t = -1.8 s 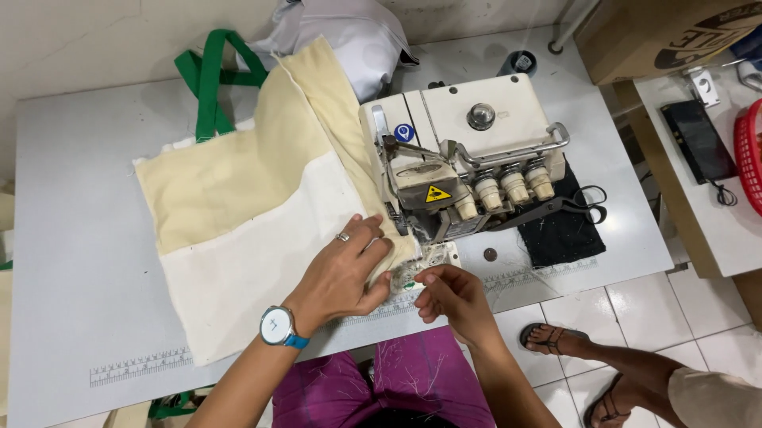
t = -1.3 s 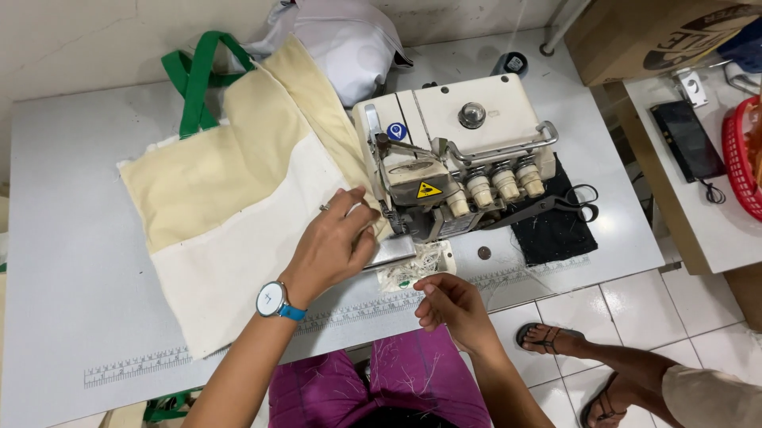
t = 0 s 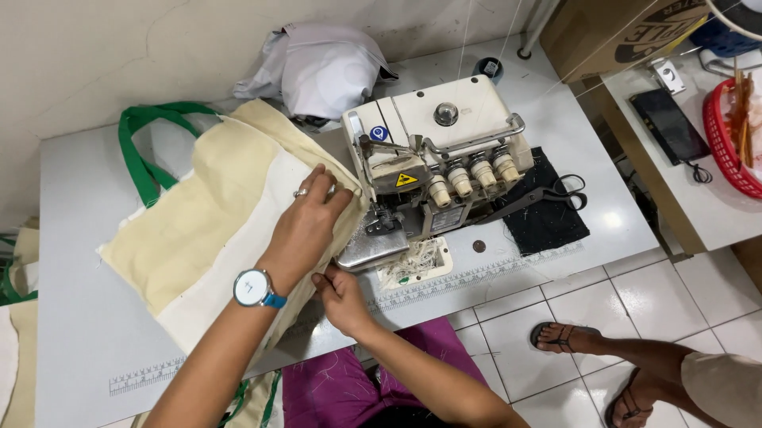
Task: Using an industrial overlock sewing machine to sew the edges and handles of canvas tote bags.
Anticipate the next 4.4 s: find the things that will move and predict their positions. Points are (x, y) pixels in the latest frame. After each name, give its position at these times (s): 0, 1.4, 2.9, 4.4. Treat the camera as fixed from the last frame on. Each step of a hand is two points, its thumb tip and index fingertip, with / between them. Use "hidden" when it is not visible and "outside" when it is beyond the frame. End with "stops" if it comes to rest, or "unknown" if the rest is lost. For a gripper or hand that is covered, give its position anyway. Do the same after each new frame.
cream and white tote bag with green handles, inside out: (232, 226) (304, 333) (312, 302) (288, 250)
left hand: (331, 202)/(346, 200) (368, 233)/(374, 219) (347, 180)/(356, 180) (369, 210)/(358, 183)
right hand: (313, 273)/(300, 266) (407, 292)/(394, 298) (395, 261)/(385, 267) (388, 284)/(384, 266)

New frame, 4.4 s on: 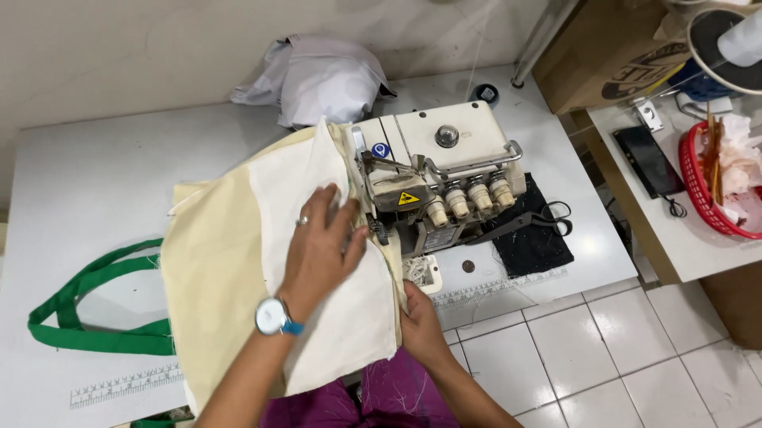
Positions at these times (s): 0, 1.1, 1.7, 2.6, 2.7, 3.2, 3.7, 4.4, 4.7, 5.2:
cream and white tote bag with green handles, inside out: (276, 262) (272, 245) (271, 234) (240, 221) (229, 234) (219, 254) (225, 269) (235, 268) (258, 256) (243, 341)
left hand: (366, 227)/(355, 199) (390, 302)/(378, 293) (377, 284)/(380, 279) (349, 215)/(358, 212) (343, 210)/(352, 203) (308, 220)/(313, 202) unknown
right hand: (379, 302)/(375, 283) (390, 295)/(388, 293) (390, 278)/(389, 289) (453, 284)/(450, 286) (463, 283)/(457, 287) (408, 325)/(404, 331) (293, 368)/(285, 370) (364, 314)/(356, 310) (345, 295)/(333, 287) (342, 326)/(330, 323)

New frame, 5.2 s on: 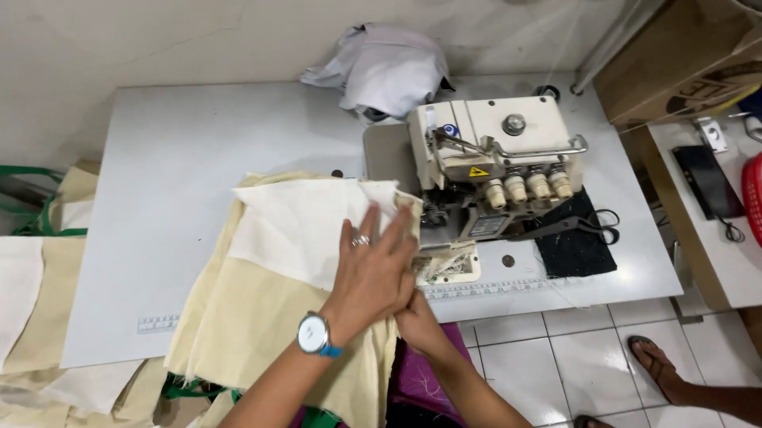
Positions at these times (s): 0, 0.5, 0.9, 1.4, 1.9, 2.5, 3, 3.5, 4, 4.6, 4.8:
cream and white tote bag with green handles, inside out: (298, 285) (318, 303) (340, 301) (342, 307) (344, 308) (352, 300) (349, 280) (362, 262) (359, 261) (357, 250) (350, 241)
left hand: (405, 265)/(412, 244) (410, 236)/(411, 229) (420, 222)/(427, 214) (412, 216)/(419, 211) (411, 206)/(412, 203) (409, 206)/(410, 195) (399, 173)/(398, 163) (410, 170)/(404, 153) (425, 267)/(416, 265) (422, 240)/(424, 222) (419, 226)/(422, 212)
right hand: (385, 287)/(373, 284) (406, 313)/(391, 310) (430, 303)/(413, 298) (431, 309)/(417, 316) (434, 298)/(420, 301) (443, 290)/(427, 288) (435, 255)/(420, 253) (438, 255)/(429, 251) (441, 274)/(428, 273) (438, 265)/(429, 258) (439, 254)/(432, 260)

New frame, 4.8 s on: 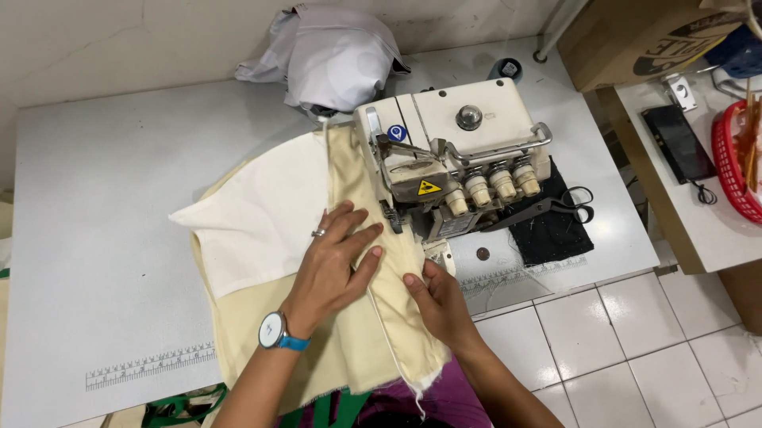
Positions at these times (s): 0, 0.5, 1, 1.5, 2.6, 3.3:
cream and white tote bag with green handles, inside out: (307, 267) (307, 243) (272, 224) (283, 239) (262, 192) (252, 217)
black scissors: (548, 206) (548, 206) (548, 206) (548, 206) (548, 206) (565, 217)
left hand: (378, 249)/(382, 229) (290, 253)/(264, 225) (128, 252)/(102, 243) (403, 317)/(405, 318) (374, 259)/(381, 230) (334, 234)/(328, 201)
right hand: (407, 271)/(400, 275) (405, 309)/(410, 313) (400, 307)/(392, 294) (414, 319)/(404, 310) (460, 268)/(454, 266) (531, 224)/(523, 216)

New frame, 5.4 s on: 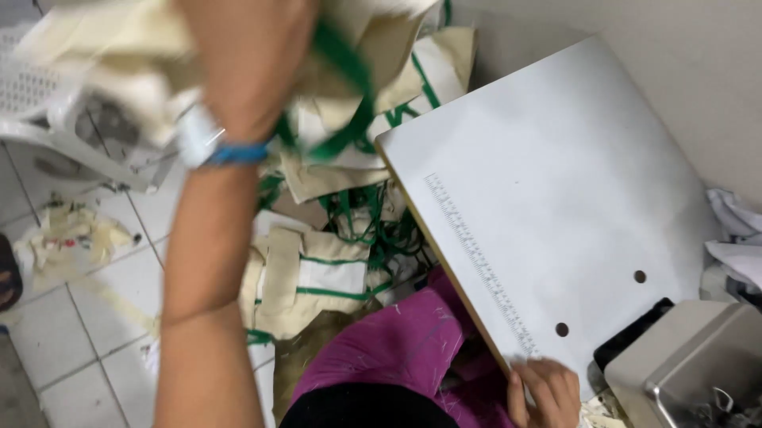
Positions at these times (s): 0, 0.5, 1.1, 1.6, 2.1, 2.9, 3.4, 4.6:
cream and white tote bag with green handles, inside out: (238, 53) (365, 97) (365, 97) (365, 97) (365, 97) (365, 97) (365, 97) hidden
cream and white tote bag with green straps: (312, 279) (312, 279) (312, 279) (312, 279) (294, 281) (293, 278) (289, 291) (330, 102)
cream and white tote bag with green straps: hidden hidden hidden hidden hidden hidden (258, 254) (281, 288)
right hand: (516, 368)/(515, 362) (407, 222)/(431, 176) (410, 218)/(429, 167) (400, 206)/(421, 163) (409, 220)/(439, 166) (404, 207)/(422, 150) stops

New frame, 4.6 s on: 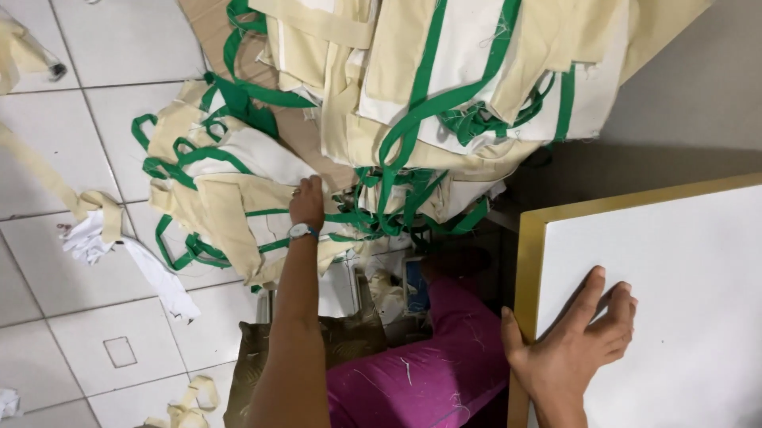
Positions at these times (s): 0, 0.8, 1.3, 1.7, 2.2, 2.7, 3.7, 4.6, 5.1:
cream and white tote bag with green straps: (262, 226) (468, 21) (495, 15) (495, 15) (495, 15) (495, 15) (495, 15) hidden hidden
cream and white tote bag with green straps: (244, 157) (244, 157) (244, 157) (244, 157) (244, 157) (244, 157) (220, 199) (478, 96) (478, 96)
left hand: (310, 203)/(313, 180) (574, 106)/(626, 59) (363, 147)/(363, 148) (380, 91)/(361, 80) (442, 109)/(440, 83) (291, 202)/(308, 179) (249, 226)/(250, 235) (371, 277)/(363, 279) (354, 238)/(343, 229)
right hand: (506, 312)/(601, 273) (507, 311)/(600, 275) (504, 302)/(599, 262) (503, 305)/(601, 267) (504, 304)/(602, 265) (511, 304)/(611, 263) stops

